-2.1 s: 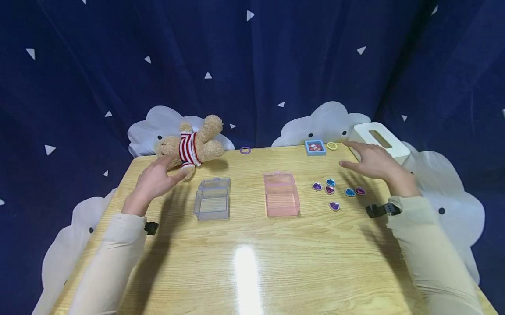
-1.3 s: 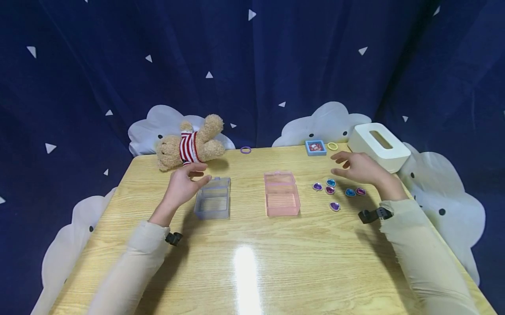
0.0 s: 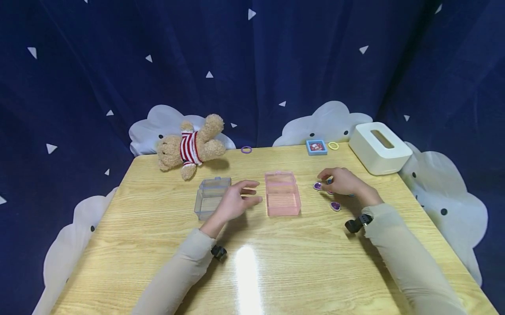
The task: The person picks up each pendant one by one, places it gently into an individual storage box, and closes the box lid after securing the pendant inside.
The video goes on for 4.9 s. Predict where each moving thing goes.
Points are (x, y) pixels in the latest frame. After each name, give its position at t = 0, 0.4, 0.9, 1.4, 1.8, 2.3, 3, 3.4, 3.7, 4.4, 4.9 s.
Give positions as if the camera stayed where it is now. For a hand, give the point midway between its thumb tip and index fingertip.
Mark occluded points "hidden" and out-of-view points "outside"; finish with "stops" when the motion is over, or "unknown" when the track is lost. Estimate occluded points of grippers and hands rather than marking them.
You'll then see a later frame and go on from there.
purple heart pendant: (318, 186) (318, 187) (318, 187) (316, 185) (307, 182) (295, 189) (286, 198) (285, 200) stops
left hand: (262, 192) (269, 195) stops
right hand: (321, 182) (320, 185) (319, 188) (317, 185) (309, 183) (297, 189) (288, 199) (287, 202) (288, 202) (296, 185) (317, 177)

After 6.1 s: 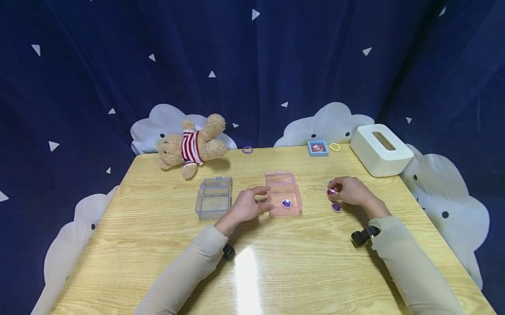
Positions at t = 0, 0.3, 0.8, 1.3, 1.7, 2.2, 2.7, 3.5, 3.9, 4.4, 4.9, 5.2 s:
magenta heart pendant: (331, 192) (332, 192) (325, 186) (312, 183) (300, 186) (290, 193) (287, 198) (276, 204) stops
right hand: (330, 193) (331, 194) (326, 188) (314, 186) (302, 189) (292, 195) (288, 200) (287, 200) (293, 193) (311, 179) (329, 177) (333, 180)

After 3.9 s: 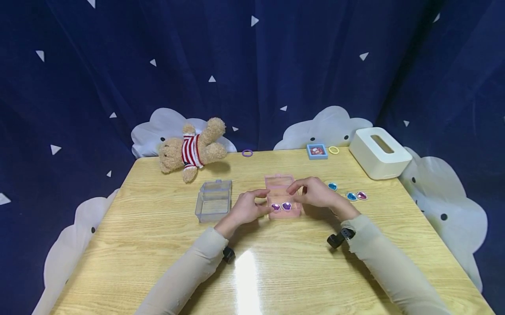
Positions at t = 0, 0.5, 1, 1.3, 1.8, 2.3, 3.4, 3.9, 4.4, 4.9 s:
blue heart pendant: (332, 186) (332, 186) (332, 186) (332, 186) (332, 186) (332, 187) (307, 183) (295, 190) (288, 197) (286, 200)
right hand: (293, 196) (310, 182) (328, 180) (332, 183) (332, 186) (333, 187) (310, 185) (298, 192) (292, 198) (289, 202)

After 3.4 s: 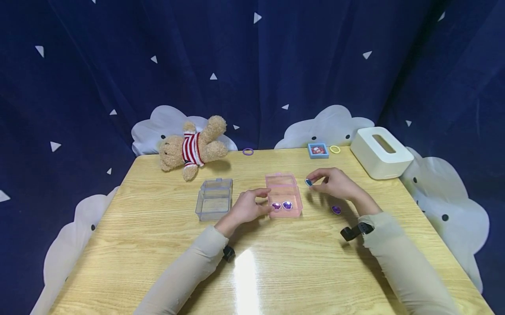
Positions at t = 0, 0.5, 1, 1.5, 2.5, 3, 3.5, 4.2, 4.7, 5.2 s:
blue heart pendant: (309, 182) (296, 189) (289, 196) (287, 199) (281, 199) stops
left hand: (274, 198) (274, 198) (274, 198) (274, 198) (274, 198) (268, 196) (246, 191) (207, 194) (197, 198) (200, 201)
right hand: (311, 184) (299, 191) (293, 197) (289, 201) (290, 197) (303, 186) (316, 182) (333, 193) (336, 204) (336, 208)

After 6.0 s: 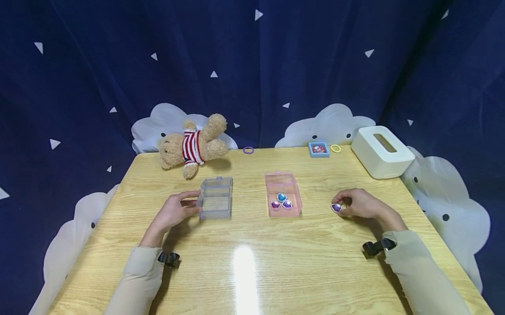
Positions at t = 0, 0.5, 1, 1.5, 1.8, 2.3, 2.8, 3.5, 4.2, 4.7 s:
purple heart pendant: (336, 207) (330, 197) (314, 190) (288, 188) (274, 190) (252, 193) (235, 195) (221, 200) (218, 203) (218, 205)
right hand: (338, 209) (331, 198) (316, 192) (292, 192) (277, 191) (254, 194) (237, 196) (222, 202) (220, 204) (220, 206)

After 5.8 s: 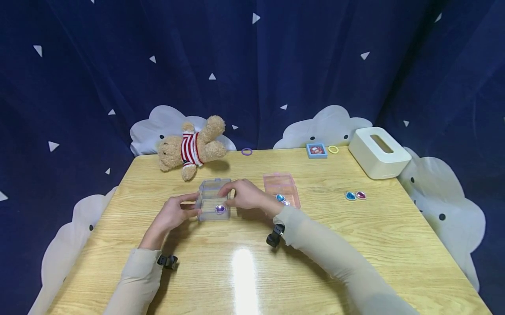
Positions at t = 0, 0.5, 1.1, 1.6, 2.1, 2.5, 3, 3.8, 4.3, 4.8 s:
blue heart pendant: (350, 196) (350, 196) (350, 196) (350, 196) (350, 196) (350, 196) (349, 194) (338, 187) (320, 182) (299, 182)
right hand: (225, 199) (249, 188) (291, 181) (314, 179) (336, 184) (346, 191) (349, 195) (338, 187) (321, 183) (301, 184)

